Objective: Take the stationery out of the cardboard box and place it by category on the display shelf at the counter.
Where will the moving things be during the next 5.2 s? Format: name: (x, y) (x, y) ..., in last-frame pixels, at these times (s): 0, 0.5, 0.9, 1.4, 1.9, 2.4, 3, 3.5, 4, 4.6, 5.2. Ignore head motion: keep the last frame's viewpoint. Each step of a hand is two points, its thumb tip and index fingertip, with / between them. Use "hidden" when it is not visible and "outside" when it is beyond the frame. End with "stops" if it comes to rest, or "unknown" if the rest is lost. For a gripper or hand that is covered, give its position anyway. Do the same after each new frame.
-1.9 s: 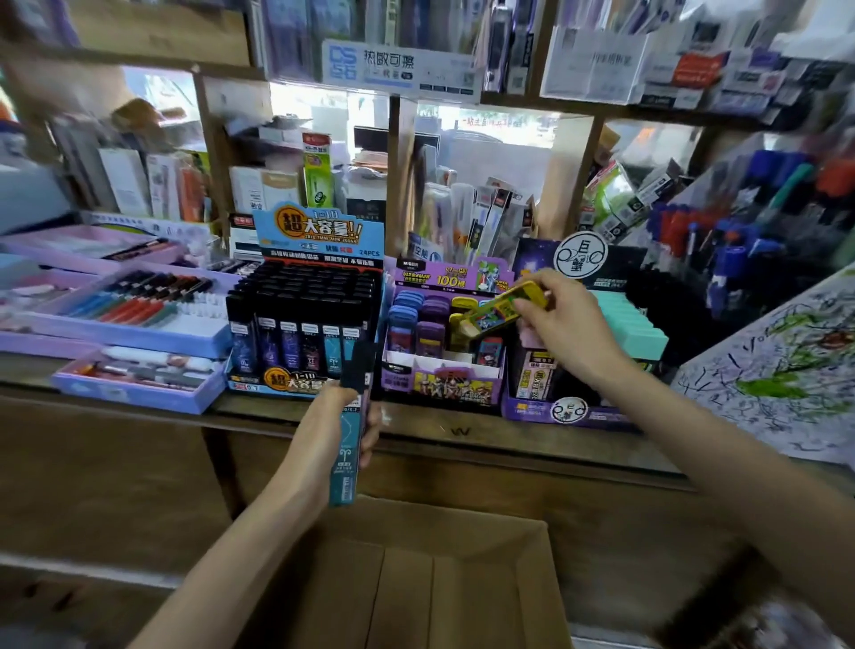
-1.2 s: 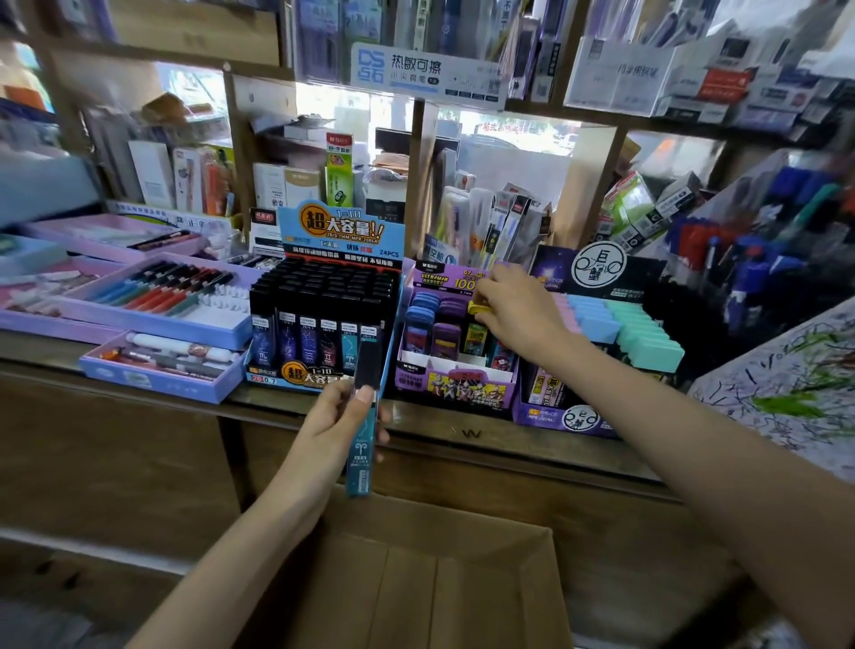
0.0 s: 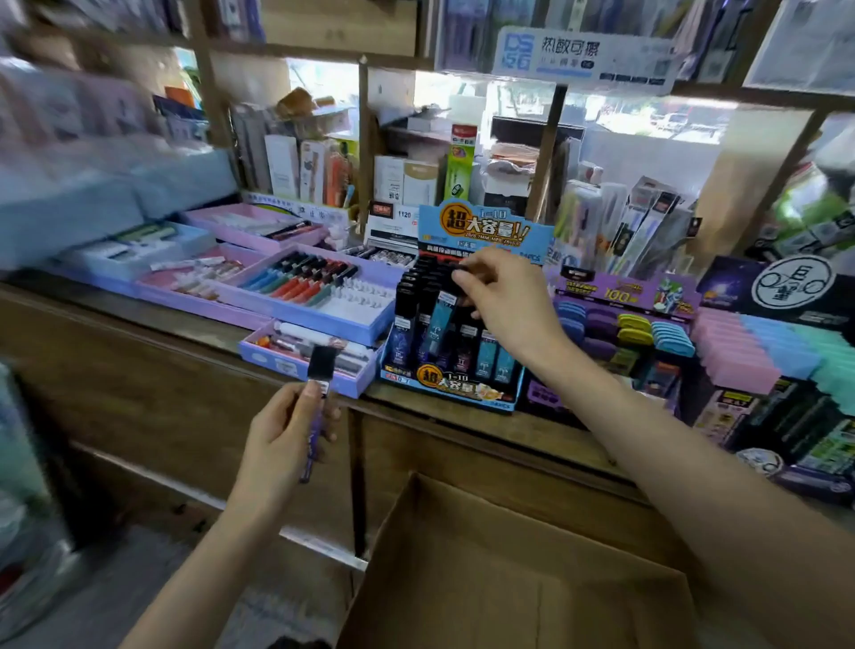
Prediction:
teal lead tube with black cap: (441, 318) (417, 339) stops
pink-purple lead tube with black cap: (315, 412) (312, 414) (352, 392) (453, 321) (442, 337) (440, 346) stops
blue lead refill case: hidden hidden hidden hidden hidden hidden outside outside outside (578, 576) (698, 360)
black lead tube with red pattern: hidden hidden hidden hidden hidden hidden outside outside outside (502, 578) (522, 448)
purple lead tube with black cap: hidden hidden hidden hidden hidden hidden outside outside outside (480, 588) (497, 455)
left hand: (317, 383)/(336, 402) (311, 390)/(333, 404) (353, 363)/(372, 381) (420, 331)/(404, 295) (408, 334)/(414, 292) (403, 341)/(407, 312) outside outside outside (499, 561)/(500, 531) (514, 431)/(520, 400)
right hand: (456, 271)/(455, 273) (421, 300)/(422, 293) (419, 287)/(441, 317) (467, 283)/(473, 279) (448, 309)/(452, 305) (454, 341)/(465, 347) outside outside outside (585, 543)/(573, 527) (699, 341)/(718, 323)

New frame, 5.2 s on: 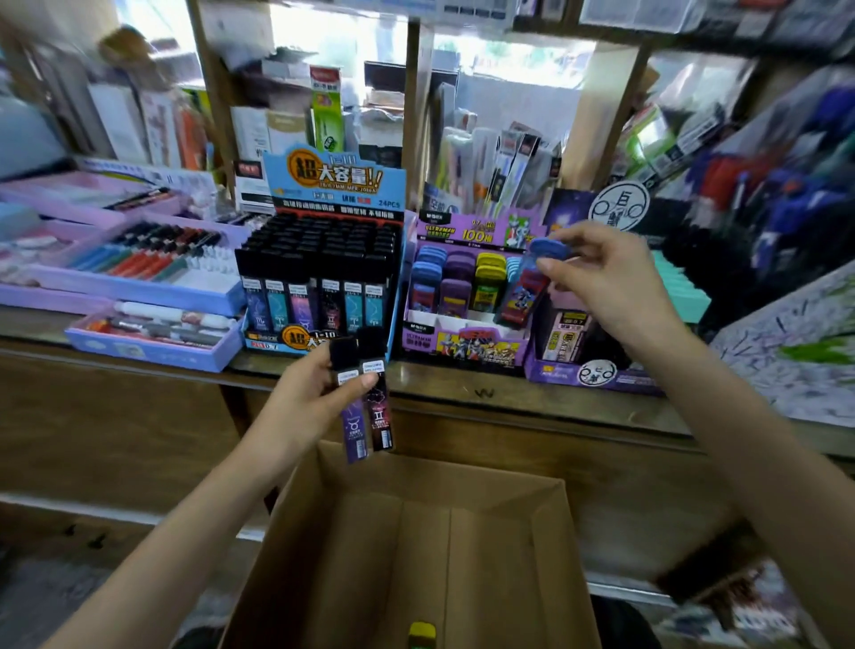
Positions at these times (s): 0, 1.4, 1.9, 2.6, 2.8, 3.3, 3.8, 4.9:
blue lead refill case: (530, 284) (429, 266) (424, 280) stops
black lead tube with red pattern: (377, 391) (367, 393) (364, 390) (324, 286) (320, 297) (325, 307) stops
purple lead tube with black cap: (351, 401) (339, 405) (336, 402) (214, 438) (206, 443) (213, 443) (257, 429) (354, 304)
left hand: (374, 377)/(378, 346) (362, 384)/(368, 349) (359, 375)/(362, 342) (233, 405)/(228, 384) (223, 412)/(222, 390) (231, 415)/(231, 391) (281, 405)/(281, 367) (302, 282)/(310, 250)
right hand: (533, 267)/(541, 246) (428, 246)/(430, 234) (375, 303)/(381, 288) (330, 240)/(329, 231) (317, 257)/(319, 244) (325, 276)/(328, 269) (258, 353)/(256, 357) (360, 266)/(364, 258)

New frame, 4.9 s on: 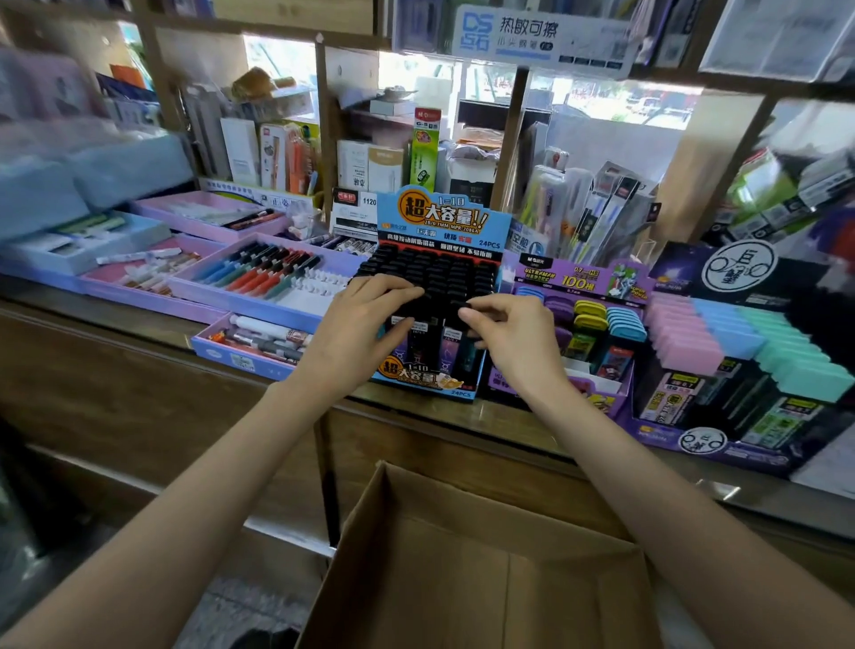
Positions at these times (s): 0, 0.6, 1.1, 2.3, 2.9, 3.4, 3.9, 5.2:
yellow lead refill case: outside outside outside (653, 431) (613, 317) (598, 324) hidden (582, 335)
teal lead refill case: hidden outside outside (485, 471) (485, 397) (518, 373) (611, 336) (656, 327)
left hand: (407, 319)/(417, 288) (412, 572)/(420, 553) outside (454, 464)/(457, 449) (458, 404)/(466, 384) (494, 373)/(484, 349) (584, 332)/(571, 313) (552, 383)/(556, 330)
right hand: (462, 308)/(465, 299) (488, 515)/(485, 509) outside (620, 408)/(633, 396) (594, 309)/(602, 303) (583, 323)/(604, 298) (584, 292)/(577, 285) (642, 306)/(644, 299)

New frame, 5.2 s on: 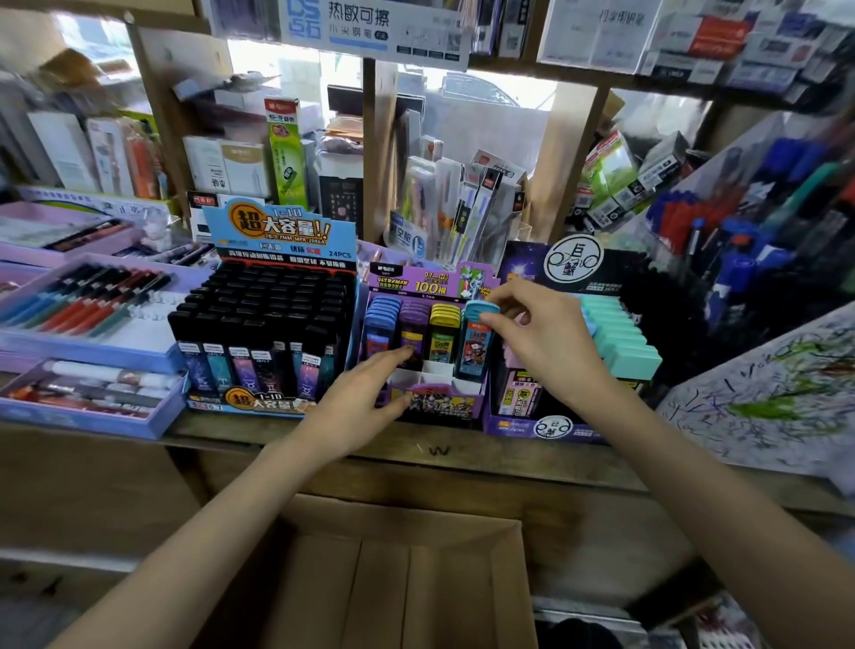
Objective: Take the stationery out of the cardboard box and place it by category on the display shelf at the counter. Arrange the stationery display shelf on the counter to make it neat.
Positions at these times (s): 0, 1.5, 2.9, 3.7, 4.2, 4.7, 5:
teal lead refill case: (476, 340) hidden (472, 381) (472, 381) (472, 381) (472, 381) (471, 364)
left hand: (411, 393)/(414, 338) (339, 411)/(348, 380) (223, 283)/(234, 261) (185, 273)/(207, 274) (173, 280)/(218, 280) (283, 430)/(291, 398) (393, 433)/(405, 390)
right hand: (480, 311)/(482, 304) (366, 329)/(363, 311) (305, 288)/(343, 269) (231, 339)/(244, 283) (239, 326)/(240, 281) (405, 430)/(396, 421) (468, 414)/(465, 379)

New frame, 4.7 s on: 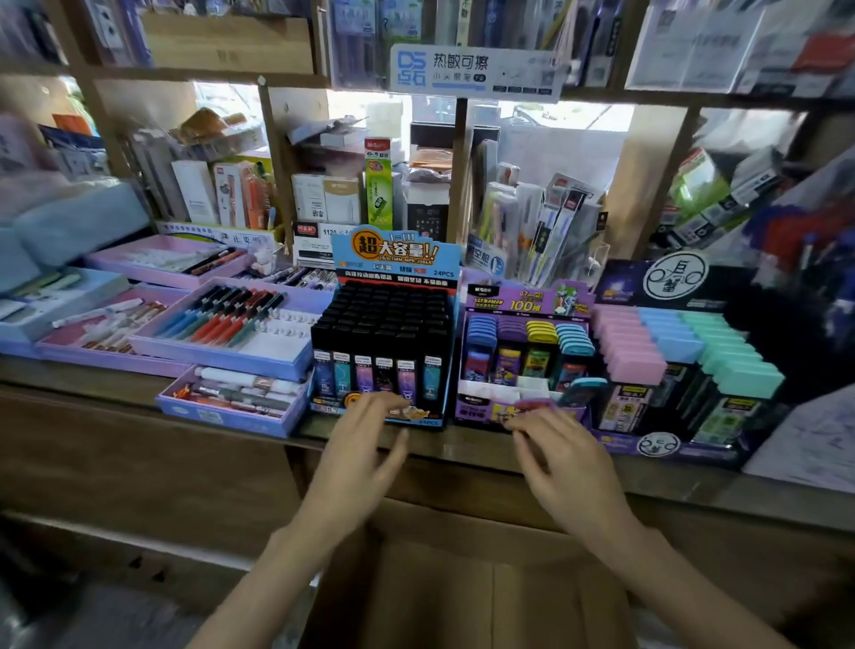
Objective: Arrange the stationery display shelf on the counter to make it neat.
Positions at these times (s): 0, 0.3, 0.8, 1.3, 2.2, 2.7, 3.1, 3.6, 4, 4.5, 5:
teal lead refill case: (581, 393) (579, 377) (578, 377) (573, 377) hidden hidden hidden (565, 390) (565, 390) hidden hidden
purple lead refill case: (508, 361) (508, 361) (508, 361) (508, 361) (508, 361) (508, 361) (508, 361) (508, 361) (508, 361) (505, 379) (506, 373)
left hand: (405, 433)/(410, 404) (502, 441)/(511, 400) (513, 426)/(518, 408) (497, 424)/(506, 406) (514, 412)/(514, 370) (471, 426)/(481, 400) (473, 425)/(483, 394) (474, 425)/(482, 384) (474, 425)/(483, 377) (469, 443)/(480, 406) (474, 440)/(488, 397)
right hand: (516, 438)/(507, 430) (573, 427)/(568, 392) (549, 436)/(551, 401) (544, 416)/(547, 382) (560, 400)/(550, 326) (528, 396)/(494, 348) (512, 370)/(503, 341) (554, 383)/(545, 334) (578, 381)/(554, 338) (501, 370)/(503, 344) (504, 350)/(501, 329)

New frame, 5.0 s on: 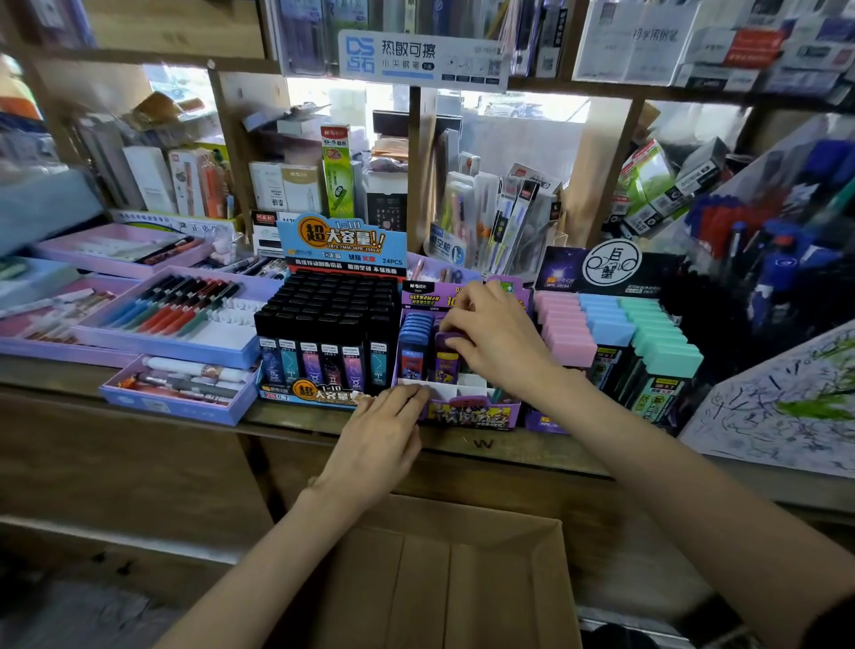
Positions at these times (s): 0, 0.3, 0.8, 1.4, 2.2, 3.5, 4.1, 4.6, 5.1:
teal lead refill case: hidden hidden (510, 386) (509, 372) (509, 373) (544, 354) stops
display box of pastel lead cases: (611, 345) (611, 345) (611, 345) (611, 345) (611, 345) (601, 347) (593, 348) (601, 347) (602, 346)
left hand: (416, 422)/(430, 381) (418, 424)/(431, 381) (421, 410)/(426, 363) (419, 409)/(426, 363) (427, 408)/(438, 381) (582, 317)/(560, 298) (576, 300)/(554, 298) (595, 325)/(584, 297) (524, 405)/(528, 373)
right hand: (445, 335)/(443, 315) (443, 331)/(441, 306) (518, 384)/(498, 360) (506, 352)/(501, 327) (502, 353)/(497, 320) (659, 332)/(655, 317) (648, 308)/(640, 309) (612, 328)/(614, 298) (581, 340)/(560, 305)

